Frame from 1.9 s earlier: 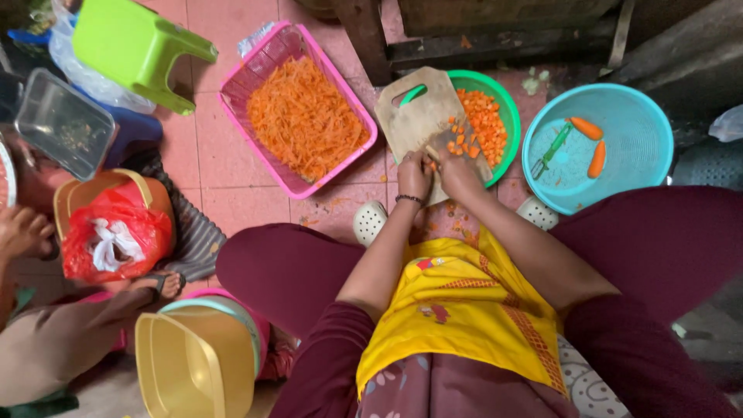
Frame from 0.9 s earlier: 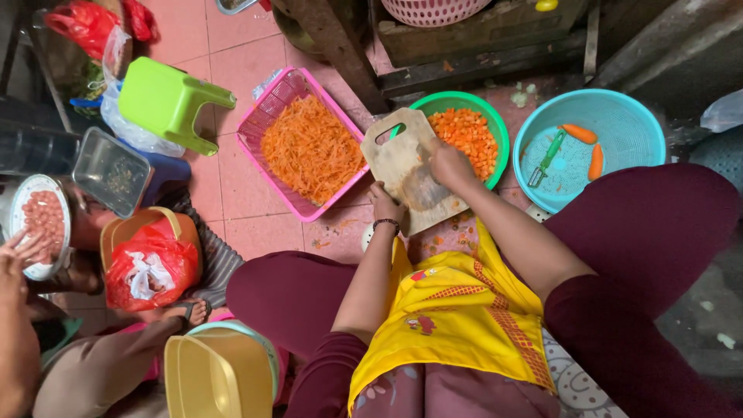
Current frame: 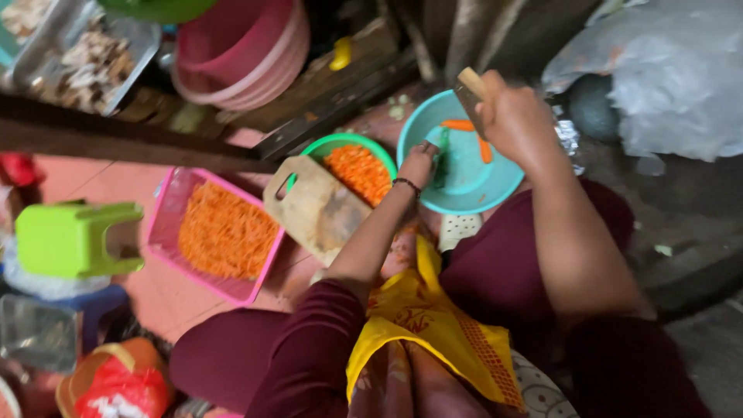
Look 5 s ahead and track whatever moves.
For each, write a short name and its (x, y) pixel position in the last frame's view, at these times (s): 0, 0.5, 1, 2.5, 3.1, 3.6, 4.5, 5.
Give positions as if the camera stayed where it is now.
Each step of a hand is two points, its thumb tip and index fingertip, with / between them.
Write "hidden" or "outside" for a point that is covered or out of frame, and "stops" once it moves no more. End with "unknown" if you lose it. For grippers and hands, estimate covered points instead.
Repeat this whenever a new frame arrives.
wooden cutting board: (319, 211) (319, 211) (319, 211) (319, 211) (310, 210) (295, 213) stops
crinkle cutter with wooden handle: (471, 95) (496, 103) (486, 97) (321, 208) (375, 235) (334, 202) (316, 209) (319, 209)
peeled carrot: (459, 124) (459, 124) hidden (338, 219) (316, 216) (325, 219) stops
peeled carrot: (485, 149) (475, 152) (466, 156) (332, 180) stops
left hand: (430, 162)/(437, 151) (465, 150)/(468, 142) (455, 153)/(469, 145) (341, 224)/(335, 214) (324, 222)/(307, 209) (330, 229)/(316, 221) (330, 224)/(320, 217) (334, 224)/(313, 215)
right hand: (486, 108)/(493, 95) (513, 119)/(516, 112) (510, 111)/(509, 108) (340, 213)/(336, 205) (359, 226)/(360, 218) (340, 204)/(340, 194) (329, 219)/(323, 207) (331, 223)/(334, 214)

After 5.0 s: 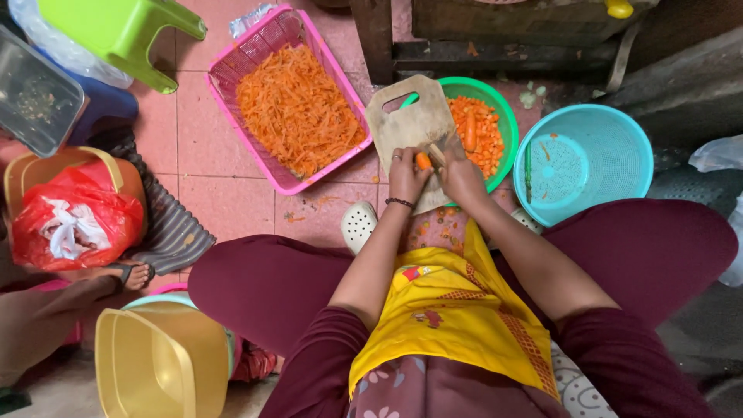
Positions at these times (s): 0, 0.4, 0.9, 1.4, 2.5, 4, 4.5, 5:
peeled carrot: (424, 161) (424, 159) (426, 159) (435, 171) (463, 156) stops
left hand: (432, 173)/(419, 153) (426, 163)/(421, 154) (430, 163)/(425, 157) (439, 169)/(433, 165) stops
right hand: (441, 171)/(447, 165) (449, 172)/(450, 146) (447, 173)/(441, 154) (447, 166)/(443, 141) (446, 182)/(440, 157) (445, 174)/(445, 155) (441, 174)/(442, 165) (453, 171)/(451, 161)

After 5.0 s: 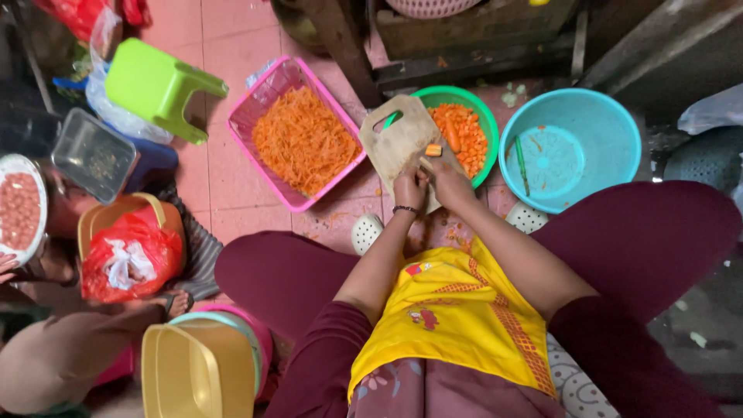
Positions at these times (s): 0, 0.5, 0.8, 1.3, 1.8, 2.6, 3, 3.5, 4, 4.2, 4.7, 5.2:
crinkle cutter with wooden handle: (427, 164) (433, 186) (442, 154) (434, 159) (433, 159) (454, 150) (436, 156) (432, 153) (432, 159) (426, 159) (465, 144) (488, 157)
peeled carrot: (434, 150) (434, 150) (424, 154) (432, 176) (432, 175) (438, 168) (431, 176) (431, 174) (451, 156) (451, 156) (452, 169) (453, 157)
left hand: (425, 181)/(423, 180) (442, 150)/(445, 141) (426, 163)/(417, 154) (430, 178)/(425, 177) (430, 179)/(427, 177) (428, 179)/(431, 177) (434, 185)/(426, 173) (431, 180)/(426, 176) (430, 180)/(426, 179) (427, 177)/(425, 178) (448, 173)/(451, 160) (453, 159)/(453, 151)
right hand: (439, 178)/(437, 169) (437, 196)/(443, 193) (449, 170)/(455, 169) (438, 172)/(437, 162) (440, 172)/(440, 164) (461, 162)/(467, 153) (441, 171)/(443, 165) (442, 172)/(440, 161) (442, 172)/(437, 162) (440, 176)/(434, 169) (476, 156)/(481, 134) (497, 169)/(503, 154)

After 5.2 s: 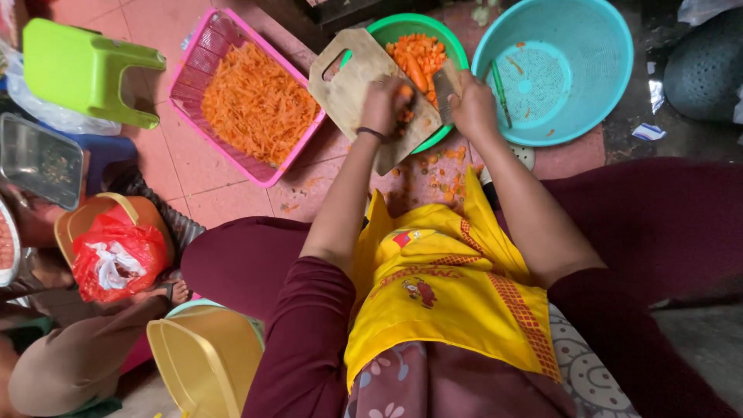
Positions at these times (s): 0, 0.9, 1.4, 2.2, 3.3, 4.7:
crinkle cutter with wooden handle: (447, 84) (437, 88) (441, 88) (441, 88) (441, 88) (389, 99)
peeled carrot: (405, 93) (393, 132) (401, 126) (403, 125) (395, 124) (401, 127)
left hand: (407, 95)/(406, 85) (388, 126)/(385, 115) (399, 121)/(386, 117) (403, 119)/(388, 117) (396, 118)/(382, 117) (401, 124)/(394, 120)
right hand: (455, 98)/(459, 79) (453, 110)/(453, 111) (465, 177)/(458, 174) (444, 185)/(441, 184) (434, 194)/(429, 187) (401, 123)/(403, 113)

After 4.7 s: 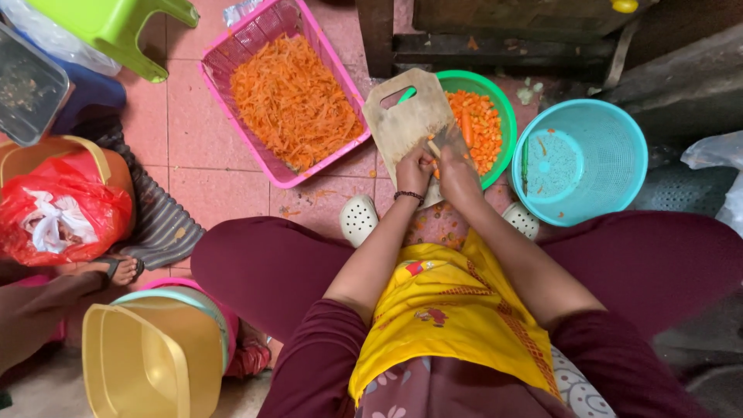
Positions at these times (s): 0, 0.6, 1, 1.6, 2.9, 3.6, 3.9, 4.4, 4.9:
crinkle cutter with wooden handle: (439, 144) (440, 141) (442, 139) (442, 141) (461, 139) (444, 135) (439, 140) (438, 141) (433, 139)
left hand: (435, 167)/(430, 162) (429, 162)/(426, 159) (428, 160)/(428, 156) (426, 155)/(420, 150) (429, 166)/(436, 157) (438, 167)/(430, 152) (434, 165)/(431, 154) (436, 167)/(431, 157) (430, 161)/(428, 155)
right hand: (443, 169)/(447, 160) (444, 164)/(447, 155) (444, 164)/(449, 153) (446, 163)/(450, 157) (467, 153)/(473, 142) (453, 156)/(455, 140) (446, 169)/(448, 155) (443, 164)/(447, 155) (432, 162)/(437, 152)

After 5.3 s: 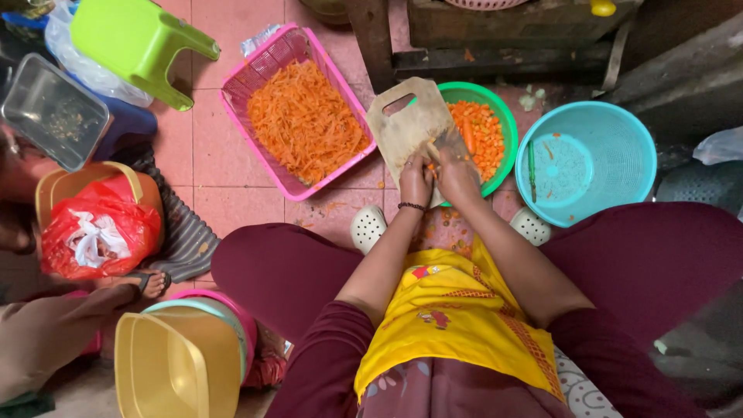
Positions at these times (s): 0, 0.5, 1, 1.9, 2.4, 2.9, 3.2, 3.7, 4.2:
crinkle cutter with wooden handle: (437, 149) (426, 167) (442, 142) (518, 124) (509, 118) (463, 139) (453, 144) stops
peeled carrot: (469, 136) (469, 136) (469, 136) (467, 127) (466, 121) (447, 160) (448, 164) (442, 160) (441, 162)
left hand: (432, 171)/(428, 165) (415, 175)/(403, 156) (420, 181)/(412, 159) (475, 115)/(475, 105) (467, 126)/(460, 116) (447, 167)/(453, 154) (447, 171)/(451, 160) (443, 166)/(444, 150) (441, 173)/(436, 157)
right hand: (441, 170)/(445, 164) (429, 182)/(432, 165) (448, 149)/(450, 140) (521, 135)/(526, 130) (513, 127)/(519, 117) (474, 154)/(474, 146) (469, 160)/(468, 142) (462, 162)/(463, 135) (462, 155)/(463, 145)

